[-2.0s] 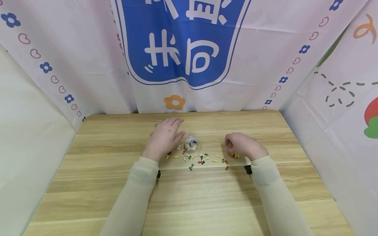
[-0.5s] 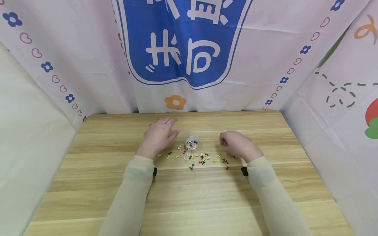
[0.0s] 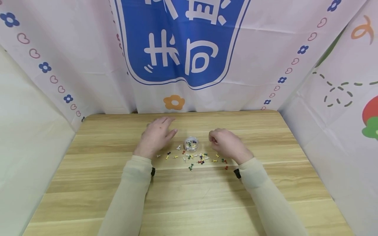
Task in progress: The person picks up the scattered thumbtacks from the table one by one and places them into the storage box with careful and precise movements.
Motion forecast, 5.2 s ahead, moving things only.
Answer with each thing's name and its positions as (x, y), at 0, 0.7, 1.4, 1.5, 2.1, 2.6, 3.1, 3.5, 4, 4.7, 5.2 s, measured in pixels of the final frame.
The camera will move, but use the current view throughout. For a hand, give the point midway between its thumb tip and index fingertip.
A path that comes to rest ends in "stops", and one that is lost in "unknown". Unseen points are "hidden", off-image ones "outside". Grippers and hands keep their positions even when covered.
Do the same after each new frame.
blue thumbtack: (213, 142) (194, 141) (194, 141) (194, 141) (194, 141) (194, 141) (194, 141) (194, 141) (194, 141) hidden hidden
green thumbtack: (206, 155) (206, 155) (206, 155) (206, 155) (206, 155) (205, 153) (206, 153) (206, 153) (204, 146) (195, 143) (192, 143)
right hand: (207, 143) (191, 142) (192, 141) (194, 140) (199, 148) (200, 153) (201, 154) (202, 154) (200, 147) (191, 143) (189, 143)

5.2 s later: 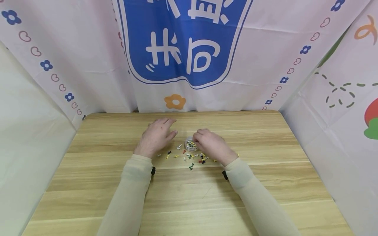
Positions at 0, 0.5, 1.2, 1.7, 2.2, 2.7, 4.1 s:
yellow thumbtack: (204, 156) (204, 156) (203, 153) (204, 153) (202, 147) (195, 143) hidden
left hand: (171, 126) (171, 126) (171, 126) (171, 126) (171, 126) (171, 127) (175, 143)

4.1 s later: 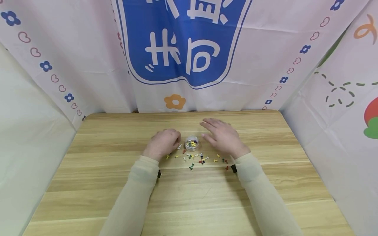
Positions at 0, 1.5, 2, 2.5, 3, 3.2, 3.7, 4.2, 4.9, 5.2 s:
white thumbtack: (180, 147) hidden (181, 146) (179, 144) (189, 140) (191, 140) hidden hidden hidden hidden

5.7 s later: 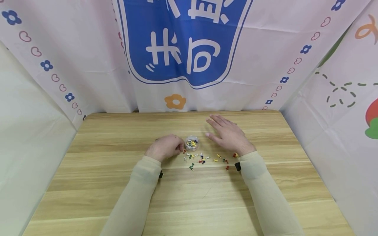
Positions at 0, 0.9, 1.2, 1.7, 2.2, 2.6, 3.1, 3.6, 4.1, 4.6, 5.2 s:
white thumbtack: (181, 151) (186, 143) (191, 141) hidden hidden hidden hidden hidden hidden hidden hidden
yellow thumbtack: hidden hidden hidden hidden hidden (177, 152) (177, 151) (181, 144) (190, 141) (192, 142) hidden
left hand: (176, 152) (180, 143) (186, 142) (181, 142) unknown

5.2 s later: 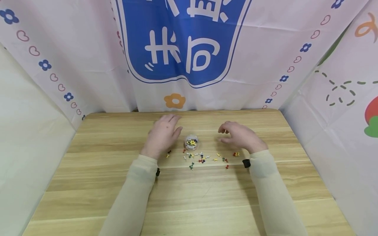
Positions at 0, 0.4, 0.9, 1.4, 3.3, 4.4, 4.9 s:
yellow thumbtack: (238, 154) (238, 154) (238, 154) (237, 153) hidden (193, 141) (193, 141)
left hand: (176, 122) (170, 118) stops
right hand: (214, 137) (219, 143) (230, 151) (234, 153) unknown

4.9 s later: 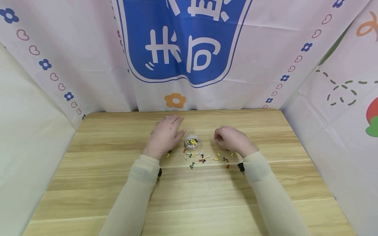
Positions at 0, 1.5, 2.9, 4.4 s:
red thumbtack: hidden (223, 146) (194, 137) hidden
right hand: (212, 140) (219, 147) (189, 138) (209, 149)

